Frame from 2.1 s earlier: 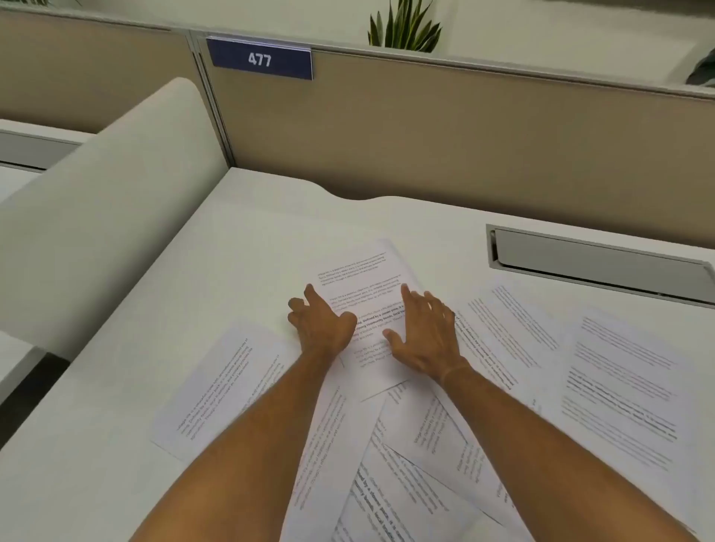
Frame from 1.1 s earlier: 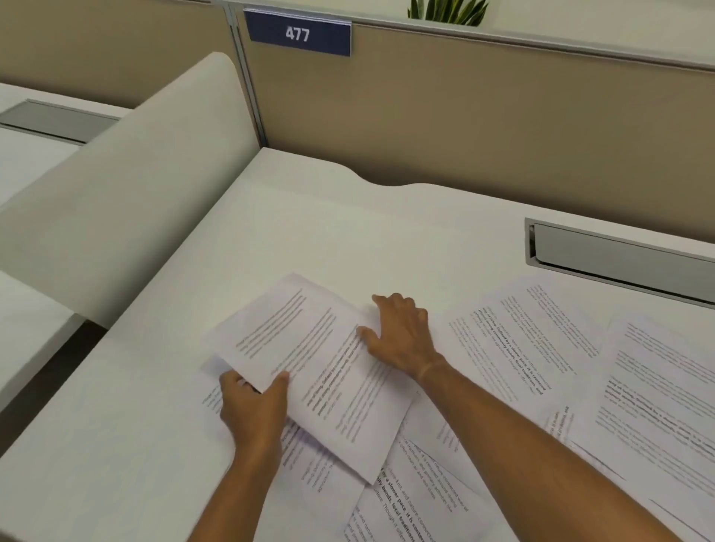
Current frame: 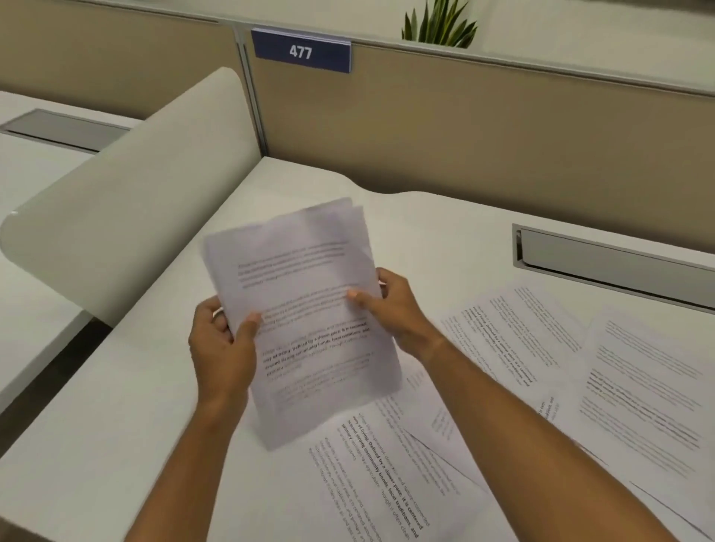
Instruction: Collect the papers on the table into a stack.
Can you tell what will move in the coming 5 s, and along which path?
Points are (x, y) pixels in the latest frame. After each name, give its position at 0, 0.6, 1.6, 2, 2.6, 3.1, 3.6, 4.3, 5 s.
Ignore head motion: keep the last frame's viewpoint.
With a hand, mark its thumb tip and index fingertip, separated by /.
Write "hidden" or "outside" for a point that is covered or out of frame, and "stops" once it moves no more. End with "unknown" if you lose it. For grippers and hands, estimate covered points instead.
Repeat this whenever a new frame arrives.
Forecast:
printed paper sheet: (304, 318) (388, 274) (411, 226) (416, 228) (435, 222) (427, 233) (424, 238) (410, 227) (360, 238)
printed paper sheet: (508, 341) (508, 341) (487, 356) (484, 353) (561, 364) (580, 402) (579, 403) (575, 400) (517, 459)
printed paper sheet: (642, 402) (642, 402) (642, 402) (642, 402) (642, 402) (642, 402) (642, 402) (669, 467) hidden
printed paper sheet: (447, 425) (447, 425) (447, 425) (447, 425) (447, 425) (447, 425) (447, 425) (447, 425) (479, 393)
left hand: (258, 310)/(236, 297) (337, 279)/(339, 271) (380, 225)/(382, 210) (388, 225)/(392, 211) (406, 218)/(409, 205) (401, 227)/(406, 217) (397, 233)/(402, 221) (382, 221)/(384, 205) (326, 238)/(324, 226)
right hand: (352, 290)/(356, 278) (435, 290)/(437, 275) (525, 314)/(561, 301) (529, 303)/(549, 293) (630, 302)/(646, 308) (617, 341)/(637, 321) (607, 352)/(630, 327) (607, 335)/(606, 323) (456, 394)/(424, 352)

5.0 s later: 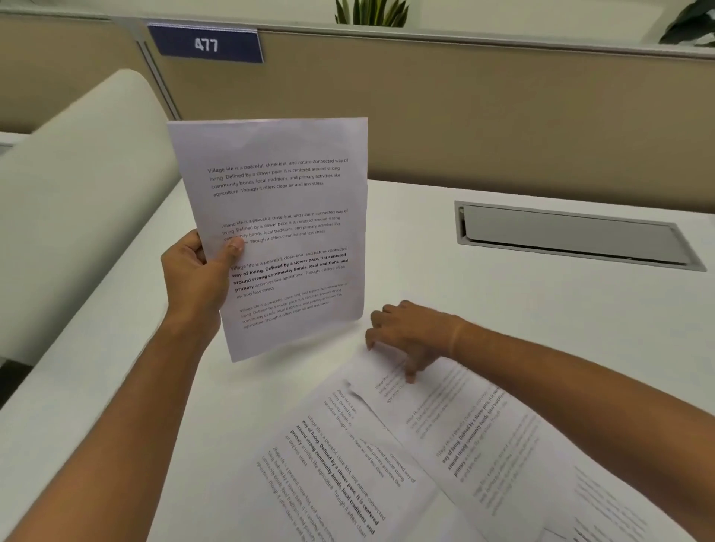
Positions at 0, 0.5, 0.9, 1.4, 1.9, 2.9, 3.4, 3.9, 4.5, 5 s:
printed paper sheet: (279, 235) (283, 244) (291, 246) (302, 243) (311, 174) (283, 140) hidden hidden hidden hidden
printed paper sheet: (475, 436) (472, 441) (470, 448) (448, 419) (393, 259) (370, 238) (375, 257) (405, 212) (400, 237) (365, 246)
left hand: (242, 240)/(235, 227) (240, 246)/(234, 235) (248, 246)/(242, 235) (259, 240)/(253, 230) (315, 238)/(313, 229) (321, 219)/(310, 195) (315, 218)/(318, 195) (341, 193)/(341, 167) (350, 236)/(355, 218) (321, 240)/(320, 227)
right hand: (408, 381)/(373, 343) (410, 388)/(392, 337) (410, 386)/(408, 339) (410, 331)/(412, 323) (415, 179)/(425, 165) (518, 86)/(532, 54) (418, 251)/(423, 227) (441, 214)/(450, 188) (431, 251)/(437, 237) (430, 284)/(435, 278)

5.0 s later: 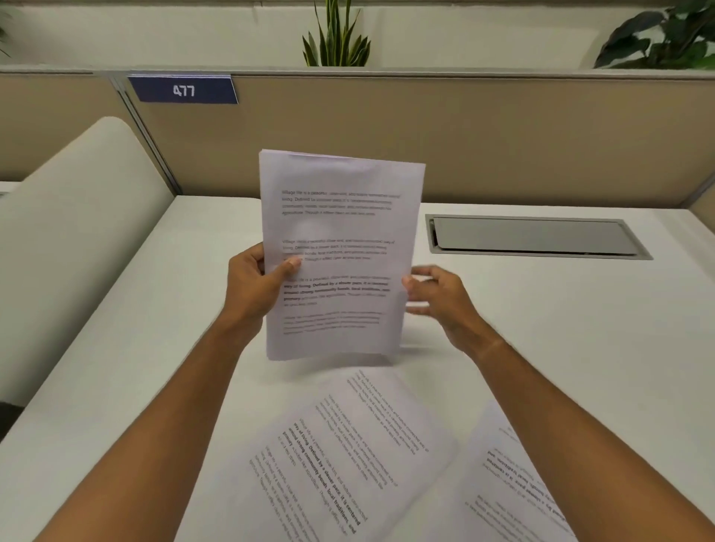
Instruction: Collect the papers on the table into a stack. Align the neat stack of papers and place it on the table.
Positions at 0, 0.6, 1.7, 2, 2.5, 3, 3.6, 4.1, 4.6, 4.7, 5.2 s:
printed paper sheet: (338, 259) (337, 258) (300, 228) hidden hidden hidden hidden hidden hidden hidden hidden
printed paper sheet: (330, 464) (341, 522) (414, 370) (404, 318) (408, 316) (378, 308) (382, 312) (374, 305) (308, 219) (306, 216) hidden
printed paper sheet: (508, 486) (508, 486) (508, 486) (508, 486) (508, 486) (508, 486) (532, 531) (473, 506) (389, 299) (383, 306) (377, 364)
left hand: (298, 257)/(297, 246) (303, 264)/(302, 250) (317, 263)/(313, 250) (331, 293)/(339, 273) (347, 277)/(349, 264) (332, 276)/(334, 263) (329, 280)/(331, 265) (324, 276)/(326, 263) (347, 276)/(349, 272) (346, 279)/(348, 281) (312, 310)/(331, 327)
right hand: (402, 290)/(406, 284) (377, 432)/(398, 401) (422, 238)/(440, 237) (409, 203)/(426, 203) (412, 211)/(426, 188) (452, 473)/(426, 440) (471, 496)/(453, 463) (442, 429)/(450, 421) (440, 259)/(424, 253) (437, 262)/(418, 254) (419, 324)/(430, 317)

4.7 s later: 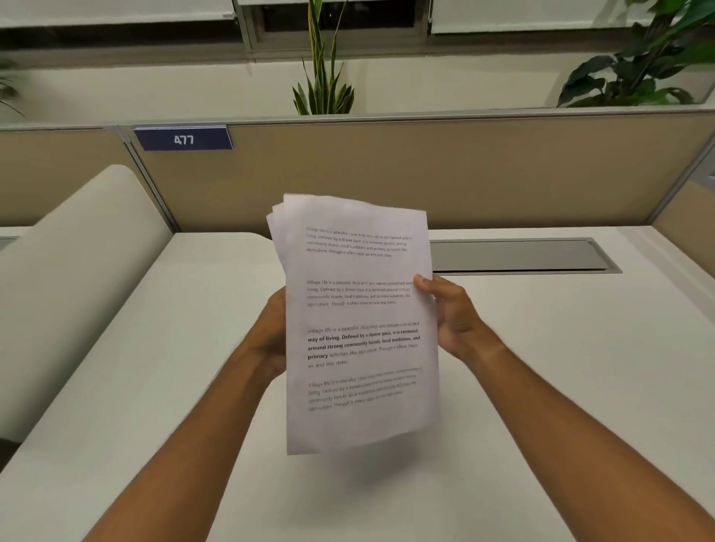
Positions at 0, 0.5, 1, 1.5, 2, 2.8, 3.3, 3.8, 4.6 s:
printed paper sheet: (361, 321) (359, 373) (352, 313) (357, 256) (357, 295) (348, 279) (362, 302) (366, 312) (376, 300)
left hand: (330, 300)/(331, 302) (302, 332)/(321, 349) (307, 318)/(307, 312) (302, 274)/(303, 258) (311, 290)/(313, 273) (299, 314)/(292, 294) (289, 312)/(288, 300) (294, 323)/(297, 310) (300, 330)/(304, 326)
right hand: (413, 281)/(397, 276) (404, 342)/(414, 335) (394, 308)/(404, 286) (401, 261)/(409, 244) (397, 285)/(401, 271) (406, 310)/(410, 294) (426, 305)/(428, 294) (432, 310)/(434, 300) (419, 303)/(418, 290)

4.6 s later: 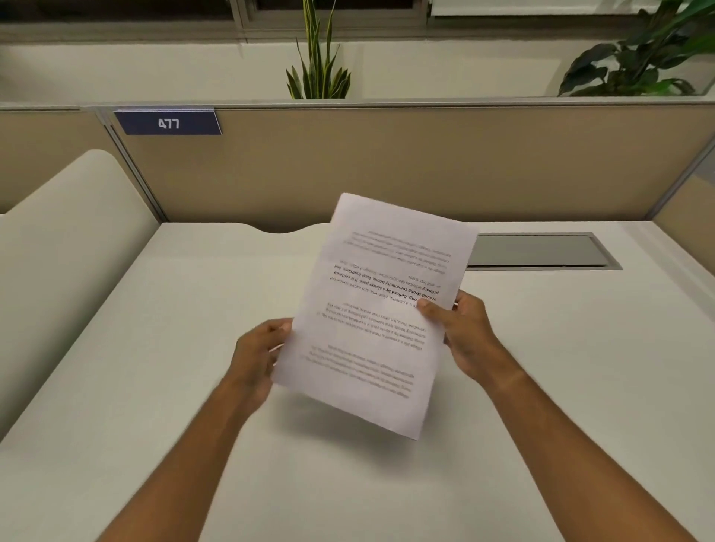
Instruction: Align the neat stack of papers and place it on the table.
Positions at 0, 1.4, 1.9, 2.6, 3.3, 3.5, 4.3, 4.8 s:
printed paper sheet: (377, 311) (350, 291) (365, 321) (349, 316) (376, 322) (374, 299) (370, 319) (369, 319)
left hand: (292, 329)/(297, 325) (315, 332)/(313, 320) (280, 322)/(280, 311) (286, 342)/(284, 330) (310, 327)/(308, 329) (308, 321)/(306, 323) (302, 269)/(295, 235) (301, 316)/(306, 304)
right hand: (418, 302)/(417, 288) (407, 320)/(409, 307) (435, 315)/(434, 306) (448, 313)/(448, 315) (419, 306)/(417, 295) (417, 298)/(417, 287) (426, 257)/(429, 226) (437, 313)/(436, 289)

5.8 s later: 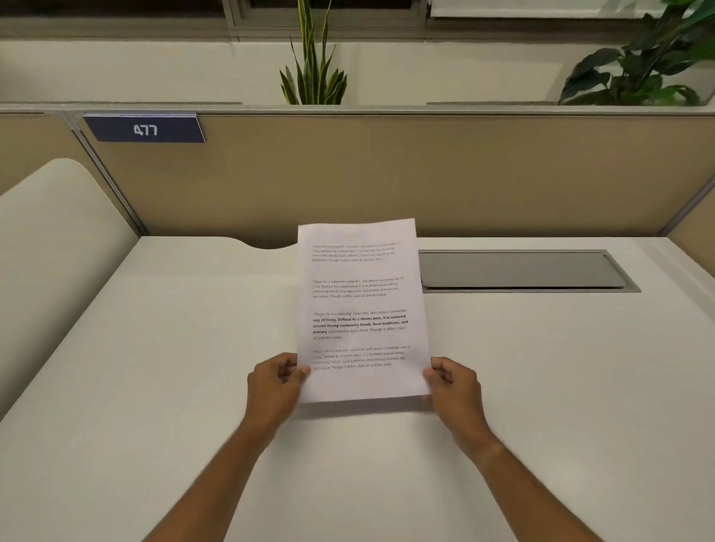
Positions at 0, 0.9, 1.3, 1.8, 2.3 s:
left hand: (306, 368)/(310, 364) (325, 342)/(317, 330) (329, 364)/(309, 325) stops
right hand: (429, 371)/(418, 372) (412, 339)/(418, 336) (403, 358)/(417, 340) stops

